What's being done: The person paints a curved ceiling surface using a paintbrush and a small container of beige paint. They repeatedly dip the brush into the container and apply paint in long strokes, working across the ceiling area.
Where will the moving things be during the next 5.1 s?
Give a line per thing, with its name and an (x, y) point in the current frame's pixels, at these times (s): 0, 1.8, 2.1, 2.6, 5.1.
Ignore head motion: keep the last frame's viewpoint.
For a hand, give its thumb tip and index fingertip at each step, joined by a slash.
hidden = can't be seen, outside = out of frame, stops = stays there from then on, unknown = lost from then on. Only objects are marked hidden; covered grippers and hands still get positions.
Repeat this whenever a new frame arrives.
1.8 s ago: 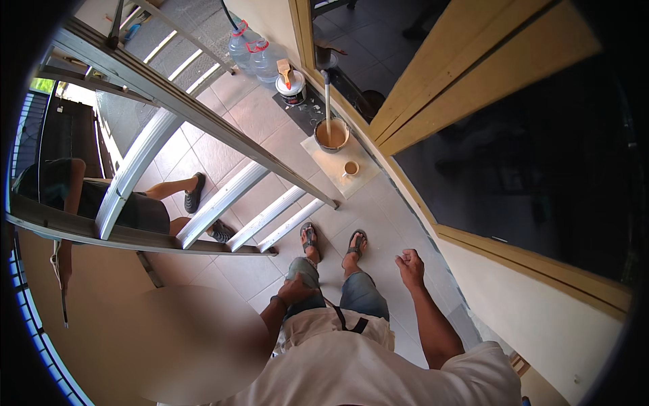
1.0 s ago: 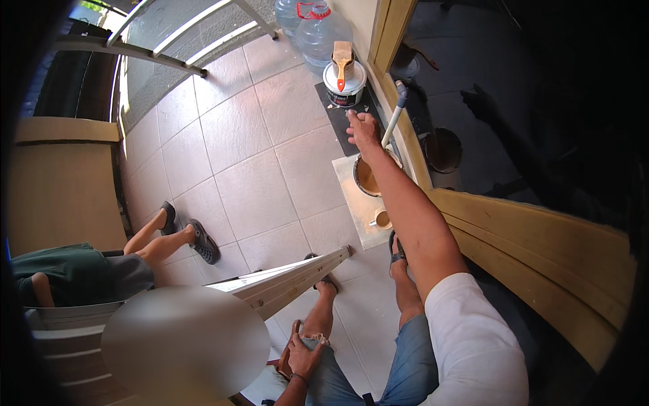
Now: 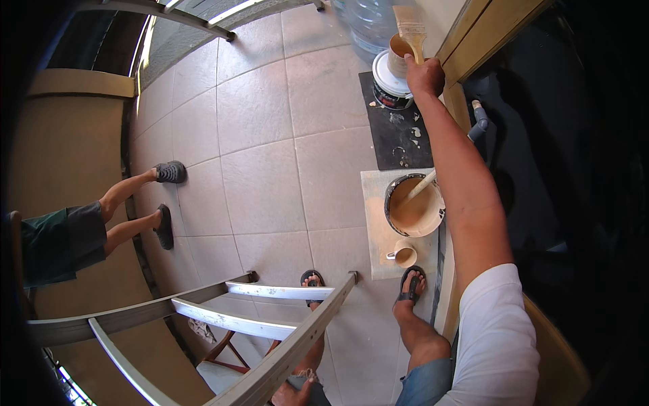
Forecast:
wooden paintbrush with orange handle tip: (414, 37) hidden hidden hidden (80, 380)
small plastic paint container: (402, 56) outside outside (144, 400) (102, 372)
left hand: (315, 378)/(286, 371) (257, 401)/(295, 405) (171, 386)/(172, 381) (149, 399)/(139, 384) (108, 374)/(103, 367)
right hand: (405, 56)/(420, 67) outside outside (97, 389)/(91, 377) (78, 380)/(75, 377)

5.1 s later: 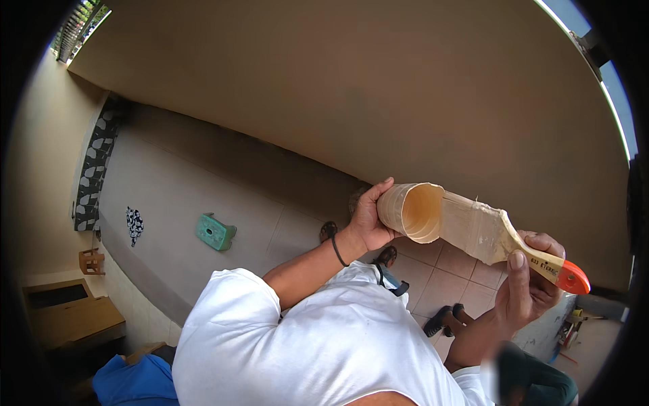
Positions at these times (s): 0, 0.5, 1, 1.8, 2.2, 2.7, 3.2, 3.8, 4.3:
wooden paintbrush with orange handle tip: (507, 242) (469, 226) (446, 214) (447, 206) (471, 212) (456, 227) (480, 233) (558, 209) (603, 187)
small plastic paint container: (412, 211) (412, 213) (412, 212) (411, 209) (409, 206) (404, 209) (418, 214) (452, 216) (406, 218)
left hand: (387, 176)/(411, 187) (382, 173)/(409, 180) (384, 173)/(409, 180) (385, 172)/(408, 178) (386, 172)/(408, 179) (387, 174)/(412, 184) (407, 177)/(431, 188) (441, 183)/(468, 192) (395, 180)/(426, 190)
right hand: (515, 256)/(532, 240) (456, 228)/(468, 216) (429, 214)/(435, 205) (431, 209)/(436, 197) (456, 212)/(466, 202) (444, 226)/(457, 224) (475, 235)/(484, 229) (565, 232)/(567, 220) (600, 190)/(609, 194)

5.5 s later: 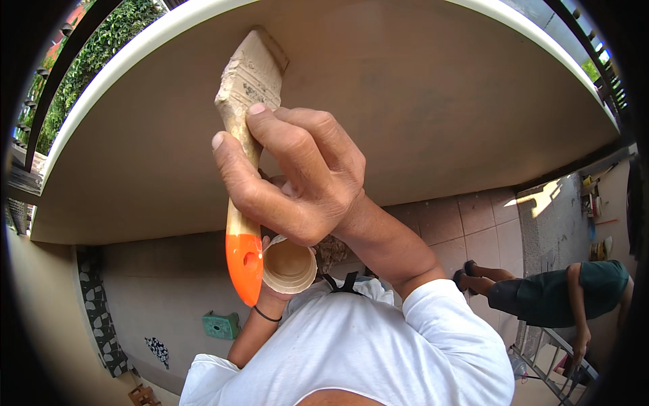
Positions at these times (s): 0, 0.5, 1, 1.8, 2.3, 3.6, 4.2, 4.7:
wooden paintbrush with orange handle tip: (243, 137) (515, 106) (534, 98) (521, 97) (583, 132) (353, 78) (244, 139) (513, 106)
small plastic paint container: (287, 265) (306, 258) (308, 258) (318, 261) (339, 263) (258, 269) (273, 266) (275, 266)
left hand: (259, 239)/(291, 226) (283, 232)/(310, 227) (288, 234)/(315, 227) (303, 239)/(334, 229) (325, 238)/(357, 228) (237, 244)/(260, 237) (253, 240)/(277, 236) (257, 240)/(282, 237)
right hand: (250, 149)/(236, 131) (495, 110)/(524, 111) (529, 99)/(543, 99) (508, 86)/(522, 84) (579, 118)/(584, 120) (335, 71)/(361, 58) (237, 132)/(212, 114) (491, 81)/(510, 79)

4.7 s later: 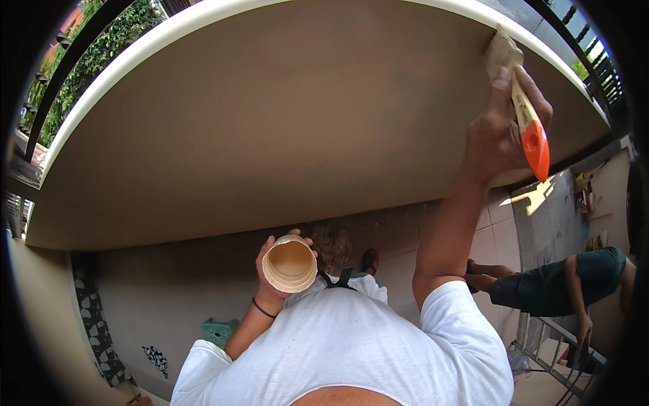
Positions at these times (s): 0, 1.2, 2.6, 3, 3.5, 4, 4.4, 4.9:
wooden paintbrush with orange handle tip: (517, 93) (584, 121) (573, 104) (539, 107) (235, 128) (347, 60) (267, 65) (136, 167)
small plastic paint container: (289, 263) (323, 254) (324, 244) (324, 250) (284, 262) (268, 267) (257, 270) (247, 272)
left hand: (270, 236)/(296, 232) (312, 224)/(343, 218) (313, 216)/(343, 213) (307, 221)/(335, 216) (259, 234)/(288, 226) (245, 238)/(271, 234) (232, 244)/(254, 238) (224, 251)/(243, 241)
right hand: (499, 73)/(514, 72) (579, 109)/(584, 111) (571, 98)/(577, 100) (530, 91)/(537, 90) (233, 141)/(221, 113) (336, 56)/(359, 46) (250, 51)/(241, 39) (128, 152)/(106, 153)

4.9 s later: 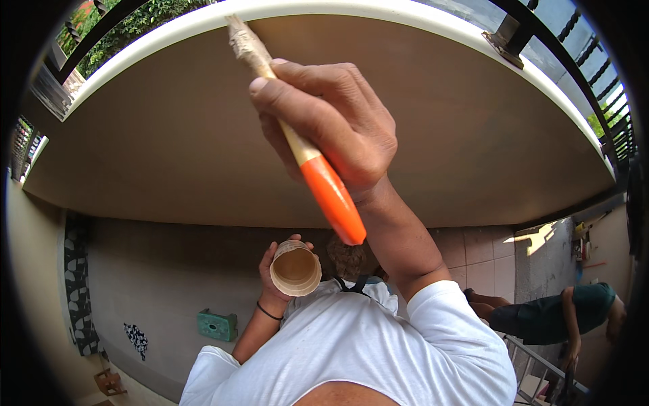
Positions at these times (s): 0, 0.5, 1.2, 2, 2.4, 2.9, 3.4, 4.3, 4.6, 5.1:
wooden paintbrush with orange handle tip: (286, 122) (481, 114) (296, 120) (268, 193) (335, 123) (279, 197) (257, 156) (319, 203) (365, 210) (472, 217)
small plastic paint container: (295, 268) (302, 269) (295, 278) (304, 277) (296, 283) (284, 292) (281, 292) (303, 269) (313, 265) (371, 252)
left hand: (272, 242)/(298, 235) (276, 241)/(303, 235) (271, 251)/(297, 246) (272, 255)/(296, 246) (262, 267)/(283, 255) (251, 282)/(267, 265) (248, 283)/(264, 266) (271, 261)/(288, 250) (281, 255)/(300, 247) (343, 227)/(373, 225)
right hand: (265, 101)/(259, 85) (468, 90)/(478, 84) (290, 132)/(287, 111) (273, 204)/(264, 199) (310, 128)/(299, 127) (286, 200)/(275, 201) (264, 163)/(252, 160) (320, 205)/(312, 204) (363, 209)/(365, 203) (485, 219)/(485, 208)

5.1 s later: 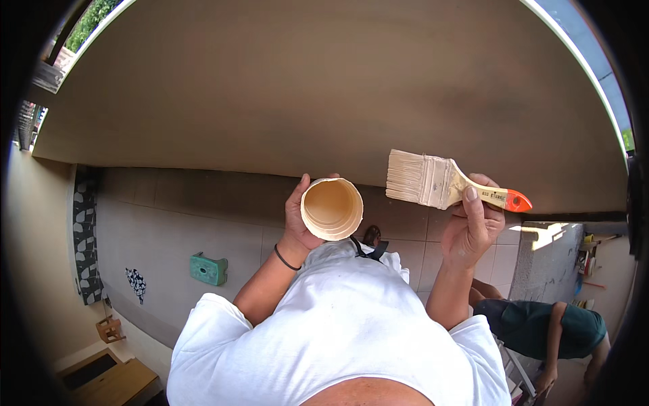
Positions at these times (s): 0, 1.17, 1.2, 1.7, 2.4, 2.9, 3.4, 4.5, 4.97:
wooden paintbrush with orange handle tip: (454, 186) (456, 210) (454, 209) (440, 204) (425, 202) (454, 205) (424, 206) (455, 224) (459, 229)
small plastic paint container: (332, 208) (394, 199) (394, 198) (392, 202) (391, 202) (388, 201) (392, 204) (387, 201) (387, 203)
left hand: (303, 176)/(337, 177) (371, 163)/(396, 172) (371, 163)/(396, 171) (366, 162)/(392, 169) (364, 162)/(389, 170) (365, 162)/(389, 171) (368, 165)/(391, 174) (371, 168)/(392, 179) (370, 169)/(393, 180)
right hand: (471, 192)/(476, 178) (444, 210)/(456, 198) (440, 208)/(453, 196) (425, 201)/(434, 191) (408, 201)/(414, 190) (449, 204)/(458, 193) (408, 204)/(416, 193) (446, 223)/(458, 216) (470, 227)/(476, 224)

